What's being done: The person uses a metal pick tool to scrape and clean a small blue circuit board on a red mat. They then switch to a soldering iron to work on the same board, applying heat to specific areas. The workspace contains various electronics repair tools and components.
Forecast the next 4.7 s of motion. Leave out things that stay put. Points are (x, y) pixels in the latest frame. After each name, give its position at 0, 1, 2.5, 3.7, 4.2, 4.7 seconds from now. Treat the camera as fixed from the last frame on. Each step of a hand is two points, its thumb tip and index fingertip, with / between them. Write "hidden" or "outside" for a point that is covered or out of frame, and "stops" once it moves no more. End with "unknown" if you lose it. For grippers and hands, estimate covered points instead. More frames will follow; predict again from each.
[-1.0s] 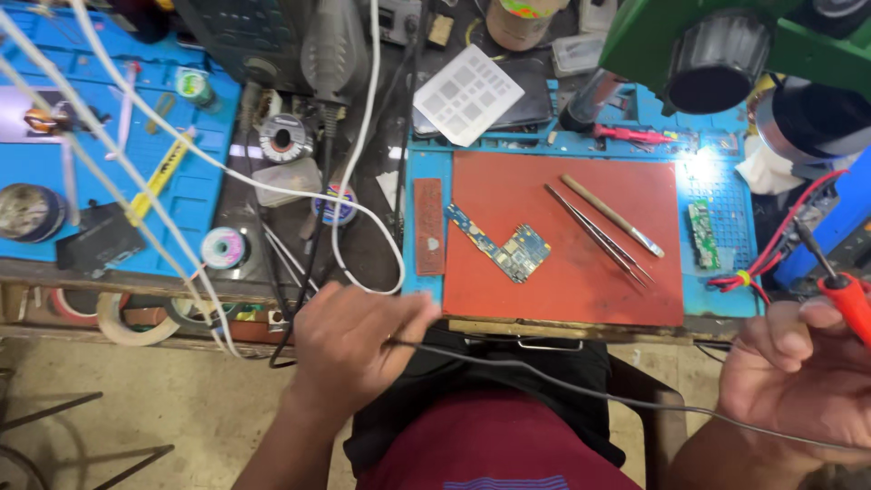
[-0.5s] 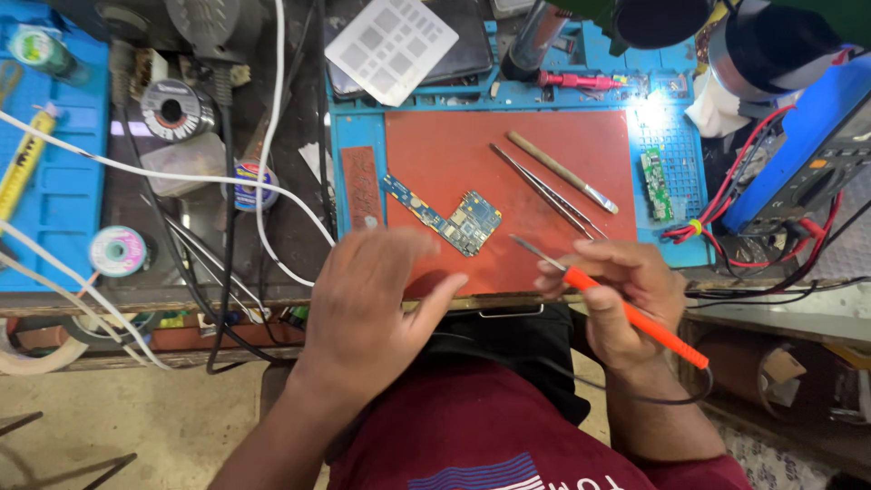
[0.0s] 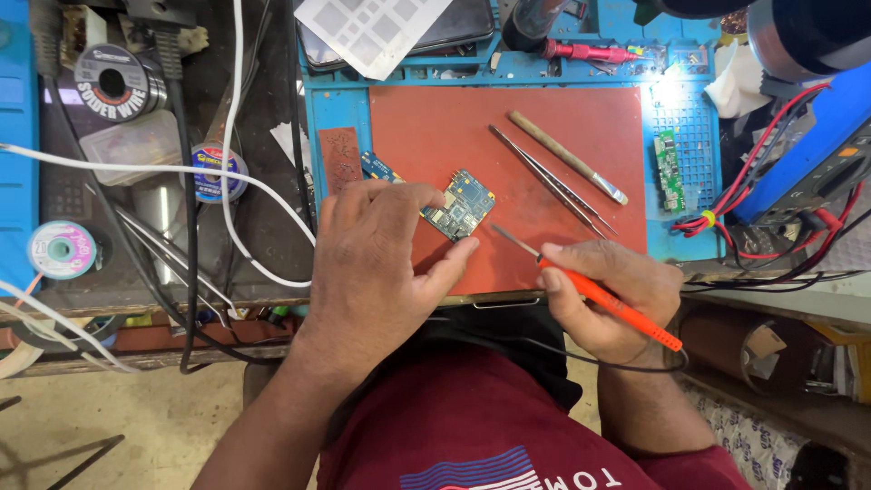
orange-handled soldering iron: (588, 287) (573, 308) (566, 298) stops
right hand: (548, 268)/(553, 245) (530, 277)/(537, 260) (524, 281)/(528, 255) (534, 275)/(539, 255) stops

